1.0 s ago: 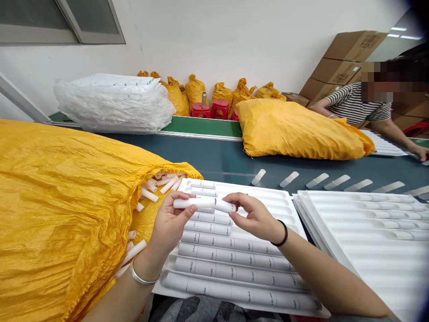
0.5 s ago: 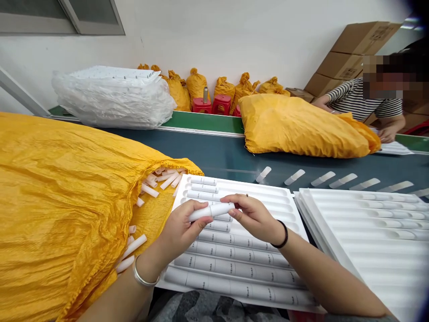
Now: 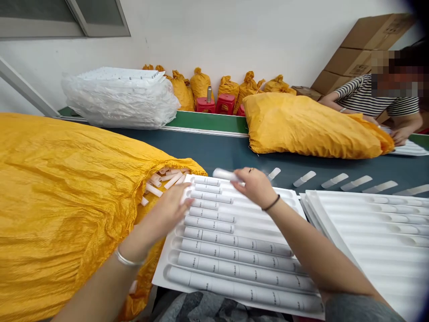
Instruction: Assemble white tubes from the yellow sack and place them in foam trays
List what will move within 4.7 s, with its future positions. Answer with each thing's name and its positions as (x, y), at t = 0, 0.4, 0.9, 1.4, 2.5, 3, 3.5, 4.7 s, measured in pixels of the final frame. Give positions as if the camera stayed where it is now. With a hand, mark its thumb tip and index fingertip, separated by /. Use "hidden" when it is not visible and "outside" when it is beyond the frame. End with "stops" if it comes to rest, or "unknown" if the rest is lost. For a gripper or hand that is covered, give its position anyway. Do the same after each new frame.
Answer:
white printed tube: (227, 175) (247, 172) (256, 174) stops
white printed tube: (225, 200) (225, 200) (228, 196) (229, 211) (219, 208) (220, 210) (212, 213) (243, 171)
translucent inner tube: hidden (166, 189) (192, 196) (204, 215) (197, 213) (203, 217) (201, 218) hidden
left hand: (190, 201)/(190, 185) (167, 190)/(168, 189) (197, 201)/(193, 189) (212, 218)/(211, 209) (208, 218)/(212, 208) (207, 221)/(211, 207) (213, 226)/(212, 204) (186, 192)/(178, 183)
right hand: (234, 182)/(235, 177) (245, 175)/(249, 176) (231, 203)/(227, 198) (240, 216)/(229, 204) (228, 212)/(219, 201) (228, 205)/(220, 205) (220, 219)/(212, 209) (222, 190)/(219, 183)

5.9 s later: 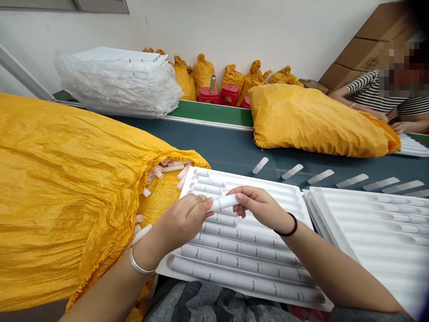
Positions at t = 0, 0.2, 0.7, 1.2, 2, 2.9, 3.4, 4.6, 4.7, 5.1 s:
white printed tube: (228, 201) (224, 201) (210, 198) (212, 199) (211, 193) (252, 163) (284, 168) stops
white printed tube: hidden hidden hidden hidden hidden (217, 183) (222, 182) (215, 211) (209, 210) (242, 162)
translucent inner tube: (213, 206) (214, 207) (199, 206) (206, 206) (202, 203) hidden hidden hidden hidden hidden
translucent inner tube: hidden hidden hidden hidden hidden (146, 189) (192, 190) (202, 215) hidden hidden
left hand: (208, 213)/(215, 205) (207, 213)/(215, 207) (207, 211)/(207, 203) (207, 212)/(214, 197) (205, 211)/(209, 196) (145, 186)/(147, 187) (193, 194)/(194, 185) (210, 223)/(214, 193) (202, 217)/(202, 186) (153, 191)/(157, 192)
right hand: (236, 195)/(227, 198) (233, 195)/(227, 204) (228, 211)/(220, 196) (226, 198)/(220, 199) (220, 206)/(214, 191) (251, 171)/(255, 170) (226, 186)/(223, 180) (219, 218)/(210, 208) (218, 205)/(214, 198) (240, 166)/(244, 165)

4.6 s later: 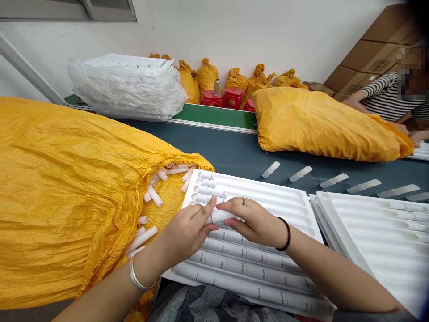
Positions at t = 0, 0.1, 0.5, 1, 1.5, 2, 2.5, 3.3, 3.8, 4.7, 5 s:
white printed tube: (222, 215) (216, 214) (246, 167) (291, 171) stops
white printed tube: (207, 176) (207, 176) (207, 176) (207, 175) (209, 187) (221, 198) (218, 200) (246, 164) (272, 168) stops
white printed tube: (208, 183) (208, 183) (208, 183) (208, 183) (208, 183) (208, 183) (208, 183) (208, 183) (208, 182) (214, 199) (217, 204)
translucent inner tube: hidden hidden (162, 198) (192, 189) (176, 185) (197, 205) (199, 208) hidden hidden hidden hidden
translucent inner tube: hidden hidden hidden hidden hidden hidden hidden (147, 183) (190, 190) (193, 205) (201, 210)
left hand: (215, 226)/(219, 197) (207, 220)/(207, 189) (158, 193)/(162, 194) (195, 194)/(194, 185) (183, 189)/(170, 173) (205, 211)/(205, 200) (202, 214)/(206, 199) (150, 195)/(151, 194) (192, 194)/(192, 184) (202, 210)/(205, 198) (205, 216)/(209, 198)
right hand: (224, 222)/(215, 211) (223, 208)/(219, 201) (244, 169)/(248, 168) (212, 175)/(212, 176) (220, 190)/(214, 183) (226, 200)/(219, 193) (223, 209)/(215, 192) (243, 169)/(247, 169) (214, 186)/(214, 183) (225, 201)/(216, 192) (224, 206)/(217, 198)

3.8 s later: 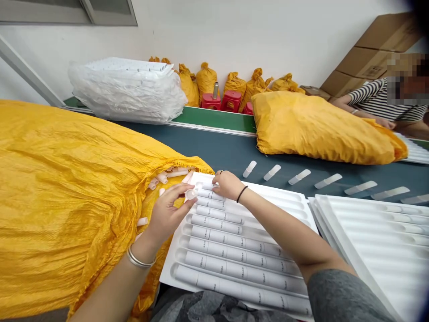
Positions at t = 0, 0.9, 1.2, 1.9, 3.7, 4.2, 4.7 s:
white printed tube: (208, 186) (216, 205) (219, 210) (244, 167) (277, 170) stops
white printed tube: hidden hidden hidden hidden (255, 227) (233, 168) (237, 167)
translucent inner tube: (190, 194) (194, 210) (202, 215) hidden hidden hidden hidden
left hand: (193, 198)/(192, 188) (203, 214)/(206, 202) (206, 221)/(209, 203) (167, 201)/(175, 195) unknown
right hand: (214, 189)/(214, 186) (226, 206)/(216, 197) (225, 210)/(218, 202) (240, 169)/(244, 168) (248, 232)/(238, 219) (233, 176)/(234, 169) unknown

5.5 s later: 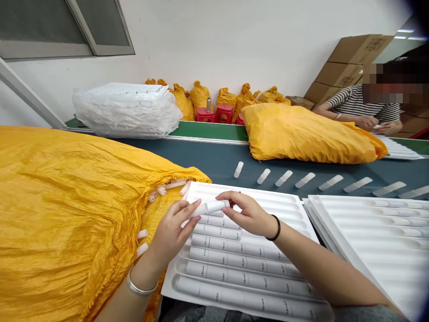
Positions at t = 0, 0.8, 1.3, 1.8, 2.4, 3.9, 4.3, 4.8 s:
white printed tube: (217, 206) (199, 220) (229, 169) (222, 174) stops
white printed tube: (216, 212) (216, 212) (216, 212) (216, 212) (207, 212) (228, 175) stops
translucent inner tube: hidden hidden (143, 235) (165, 215) (188, 217) hidden hidden hidden
translucent inner tube: hidden hidden hidden hidden hidden hidden (155, 218) (186, 214)
left hand: (195, 219)/(199, 202) (200, 234)/(205, 208) (139, 238)/(142, 235) (167, 216)/(164, 211) (187, 226)/(192, 209) unknown
right hand: (226, 209)/(219, 200) (215, 230)/(203, 219) (229, 172)/(233, 172) (222, 205)/(225, 207) (215, 216)/(205, 206) (228, 179)/(230, 176) (218, 191)/(221, 196) (215, 211)/(209, 202)

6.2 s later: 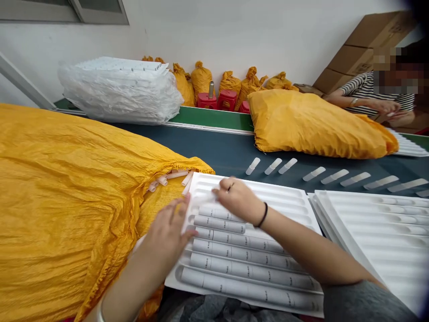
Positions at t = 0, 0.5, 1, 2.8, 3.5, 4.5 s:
white printed tube: (208, 197) (234, 162) (265, 165) stops
white printed tube: hidden (237, 217) (236, 215) (284, 188) (294, 191) (294, 191)
white printed tube: hidden (221, 214) (221, 214) (221, 214) (240, 216) (230, 223)
translucent inner tube: hidden (152, 220) (187, 206) hidden hidden hidden
translucent inner tube: hidden hidden hidden (167, 218) (203, 207) (216, 228)
left hand: (190, 228)/(186, 199) (154, 223)/(151, 220) (189, 209)/(179, 198) (163, 225)/(161, 227) (213, 222)/(190, 185) (212, 236)/(227, 215)
right hand: (218, 194)/(216, 192) (236, 167)/(240, 167) (249, 218)/(245, 218) (280, 193)/(274, 184) (246, 224)/(238, 211) (239, 217)/(228, 217)

